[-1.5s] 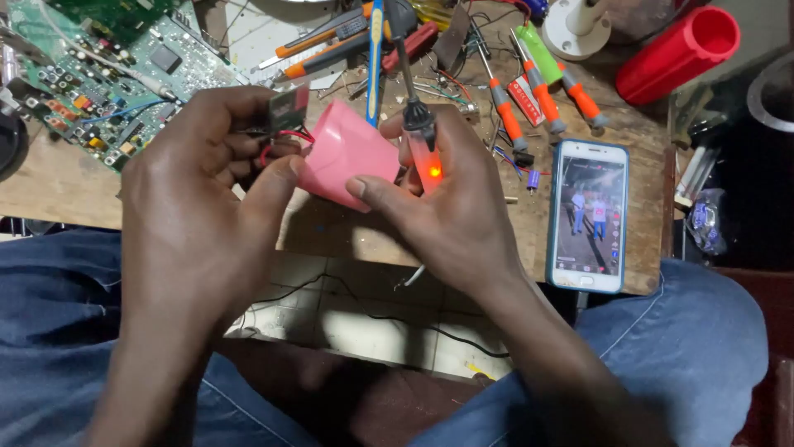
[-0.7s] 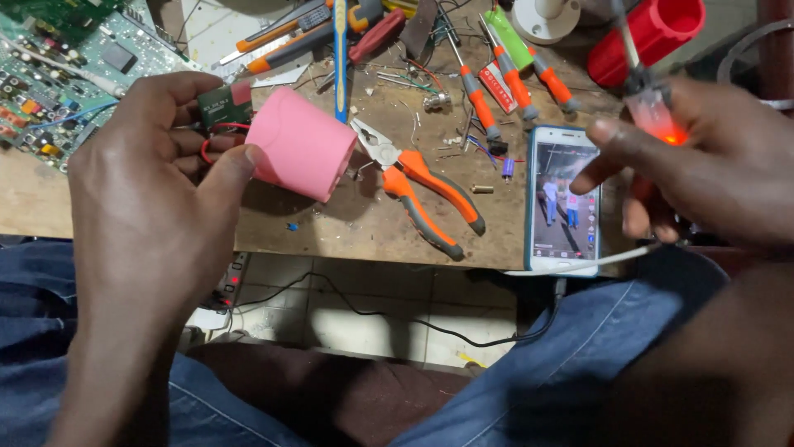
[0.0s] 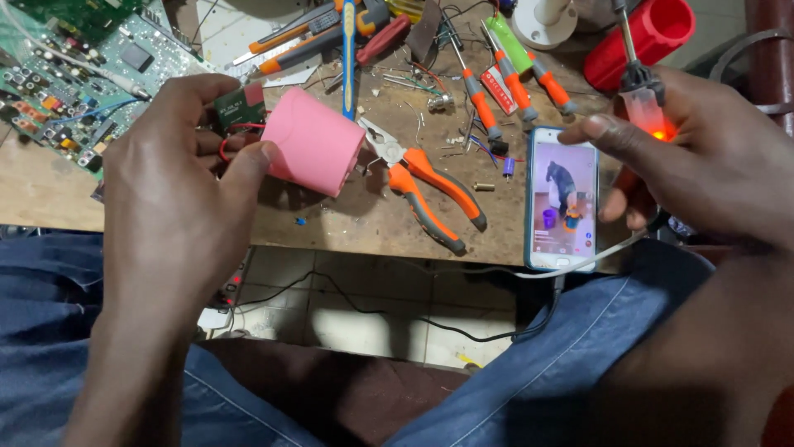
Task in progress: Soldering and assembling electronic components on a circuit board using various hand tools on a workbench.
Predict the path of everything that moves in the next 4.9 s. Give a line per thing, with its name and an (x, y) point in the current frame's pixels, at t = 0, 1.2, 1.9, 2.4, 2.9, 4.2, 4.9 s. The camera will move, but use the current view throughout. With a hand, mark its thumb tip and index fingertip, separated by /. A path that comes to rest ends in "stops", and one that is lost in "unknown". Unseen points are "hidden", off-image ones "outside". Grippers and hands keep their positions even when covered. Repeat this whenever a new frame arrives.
soldering iron with glowing orange handle: (641, 92) (649, 91) (651, 85) (653, 72) (618, 69) (421, 129) (441, 132)
left hand: (263, 150)/(235, 86) (267, 163)/(237, 97) (272, 190)/(211, 88) (465, 171)/(396, 82) (767, 353)/(673, 411) (465, 210)/(404, 374) (440, 202)/(414, 368)
right hand: (585, 120)/(566, 136) (590, 119)/(602, 132) (591, 116)/(598, 130) (573, 118)/(582, 149) (548, 100)/(565, 116) (362, 144)/(343, 228) (412, 149)/(358, 224)

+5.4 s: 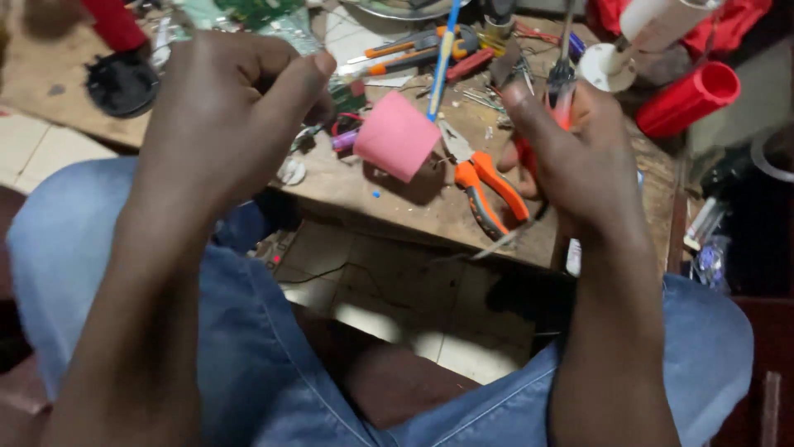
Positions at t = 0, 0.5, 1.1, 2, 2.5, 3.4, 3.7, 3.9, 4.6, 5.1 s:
soldering iron with glowing orange handle: (561, 84) (514, 131) (545, 94) (555, 101) (566, 98) (545, 102) (518, 117) (512, 121) (537, 117) (532, 273)
left hand: (325, 57)/(324, 118) (377, 207)/(369, 193) (394, 175)/(377, 180) (462, 206)/(467, 207) (510, 189)/(517, 197) (481, 160)/(485, 173) (463, 165)/(471, 168) (455, 158)/(464, 167) (450, 219)/(443, 221) (460, 276)/(462, 194)
right hand: (508, 90)/(521, 116) (475, 203)/(527, 157) (498, 137)/(542, 129) (525, 142)/(554, 142) (516, 141)/(560, 143) (485, 161)/(520, 148) (495, 168)/(506, 162) (495, 175)/(510, 165) (529, 126)/(539, 167) (527, 283)/(534, 327)

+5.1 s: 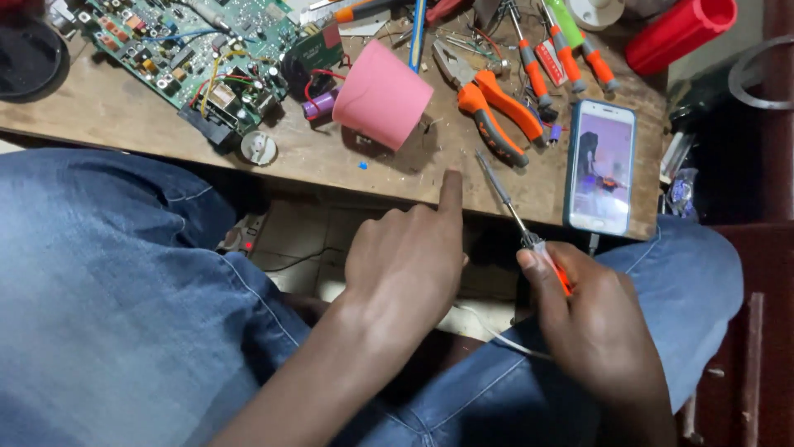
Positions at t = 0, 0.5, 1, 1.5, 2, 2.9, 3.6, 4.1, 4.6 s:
soldering iron with glowing orange handle: (532, 243) (523, 243) (525, 242) (522, 242) (520, 240) (530, 202) (534, 211) (562, 137) (483, 48)
purple cylindrical battery: (320, 106) (320, 106) (320, 106) (320, 106) (320, 106) (320, 106) (320, 106) (320, 106) (329, 140)
left hand: (458, 257)/(449, 169) (466, 278)/(503, 198) (473, 292)/(532, 223) (521, 315)/(573, 242) (524, 325)/(567, 237) (549, 330)/(552, 198) (316, 96)/(320, 105) (325, 43)/(301, 29) (313, 50)/(330, 49)
right hand: (529, 254)/(540, 297) (518, 257)/(537, 299) (523, 260)/(526, 288) (523, 267)/(527, 286) (527, 257)/(533, 301) (539, 208)/(576, 256) (537, 216)/(576, 248) (549, 153)/(578, 216) (407, 112)/(451, 80)

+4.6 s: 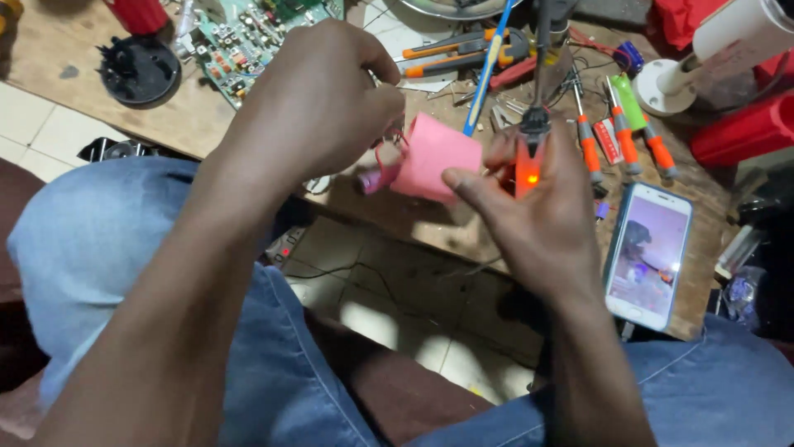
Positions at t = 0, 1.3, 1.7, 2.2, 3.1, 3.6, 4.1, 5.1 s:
soldering iron with glowing orange handle: (535, 129) (618, 134) (640, 129) (600, 123) (615, 127) (628, 124) (652, 173) (619, 248)
pink plastic cylindrical housing: (437, 159) (479, 184) (493, 173) (479, 153) (487, 159) (491, 162) (505, 163) (498, 173)
small green circuit board: hidden (501, 140) (525, 125) (511, 113) (524, 124) (529, 122) (546, 125) (554, 131)
purple cylindrical battery: (378, 179) (487, 211) (501, 204) (474, 182) (487, 197) (495, 192) (516, 194) (507, 197)
left hand: (379, 109)/(395, 107) (455, 155)/(462, 160) (485, 143)/(477, 147) (458, 114)/(471, 120) (479, 132)/(491, 112) (490, 127)/(476, 128) (515, 128)/(505, 131) (511, 131)/(514, 130)
right hand: (453, 173)/(499, 152) (519, 163)/(571, 174) (543, 148)/(590, 151) (517, 139)/(557, 148) (527, 147)/(574, 168) (535, 143)/(580, 159) (621, 192)/(621, 225) (612, 264)/(629, 300)

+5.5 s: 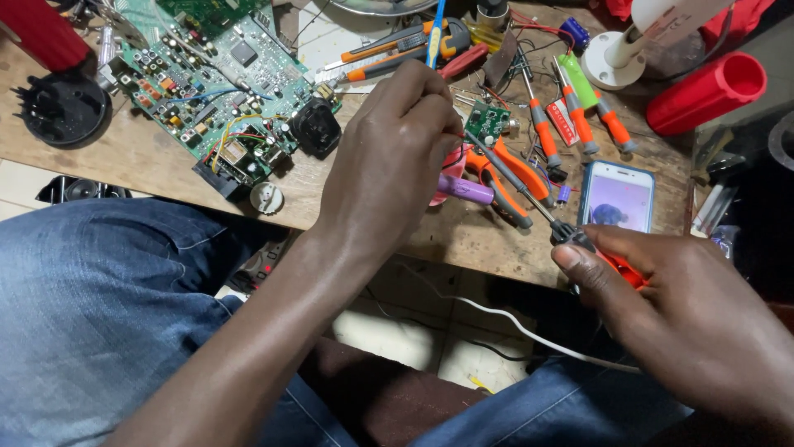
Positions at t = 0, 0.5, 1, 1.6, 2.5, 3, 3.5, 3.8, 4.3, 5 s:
soldering iron with glowing orange handle: (568, 237) (567, 237) (569, 241) (558, 238) (770, 186) (724, 203) (579, 255) (553, 245) (548, 239) (545, 242)
pink plastic cylindrical housing: (449, 168) (454, 171) (458, 172) (450, 158) (439, 138) (447, 147) (441, 156) (436, 149) (437, 148) (450, 172)
small green circuit board: (488, 122) (491, 123) (494, 127) (483, 140) (483, 146) stops
left hand: (441, 127)/(442, 130) (465, 138)/(455, 139) (468, 143)/(462, 142) (459, 156)/(457, 151) (449, 165)/(450, 153) (464, 149)/(467, 132) (468, 126)/(462, 143) (462, 129)/(464, 142) (471, 129)/(466, 141) (476, 128)/(461, 151)
right hand: (564, 253)/(598, 302) (563, 250)/(604, 304) (563, 252)/(598, 312) (552, 255)/(570, 291) (761, 196)/(709, 197) (715, 218)/(677, 211) (578, 273)/(575, 285) (548, 259)/(571, 304) (543, 253)/(561, 295) (537, 257)/(577, 303)

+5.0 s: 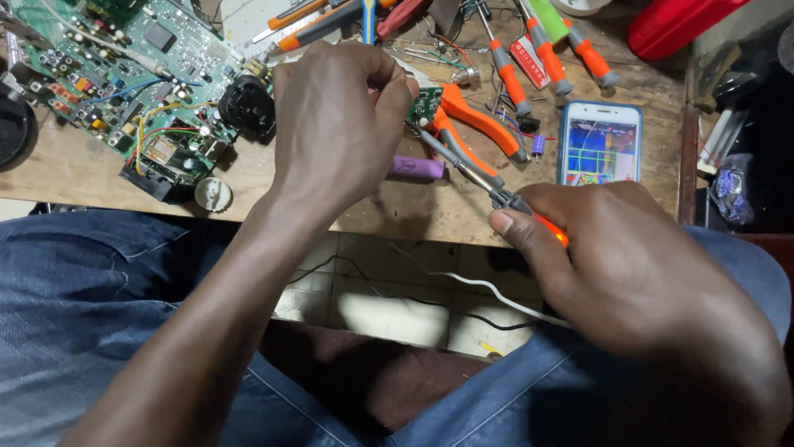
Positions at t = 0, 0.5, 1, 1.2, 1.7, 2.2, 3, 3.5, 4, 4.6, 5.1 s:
soldering iron with glowing orange handle: (507, 201) (505, 203) (501, 205) (503, 206) (499, 206) (507, 202) (509, 202) (517, 209) (557, 124) (446, 53) (486, 81)
pink plastic cylindrical housing: (373, 99) (373, 99) (373, 99) (373, 99) (373, 99) (373, 99) (373, 99) (373, 99) (376, 124) (376, 113) (367, 110)
small green circuit board: (424, 106) (424, 106) (424, 106) (424, 106) (424, 106) (424, 106) (424, 106) (424, 106) (424, 106) (410, 109) (436, 138)
left hand: (414, 80)/(403, 111) (413, 81)/(403, 112) (414, 80)/(403, 111) (413, 81)/(404, 112) (412, 80)/(400, 114) (408, 77)/(396, 105) (409, 76)/(399, 105) (404, 71)/(391, 117) (395, 134)/(389, 99) (386, 119)/(374, 110) (394, 141)/(379, 120)
right hand: (500, 219)/(550, 265) (497, 221)/(544, 266) (494, 227)/(532, 265) (494, 225)/(534, 266) (492, 224)/(532, 268) (497, 221)/(539, 261) (499, 220)/(545, 260) (509, 231)/(540, 261) (527, 156)/(541, 165) (426, 99)/(433, 75) (459, 125)/(464, 96)

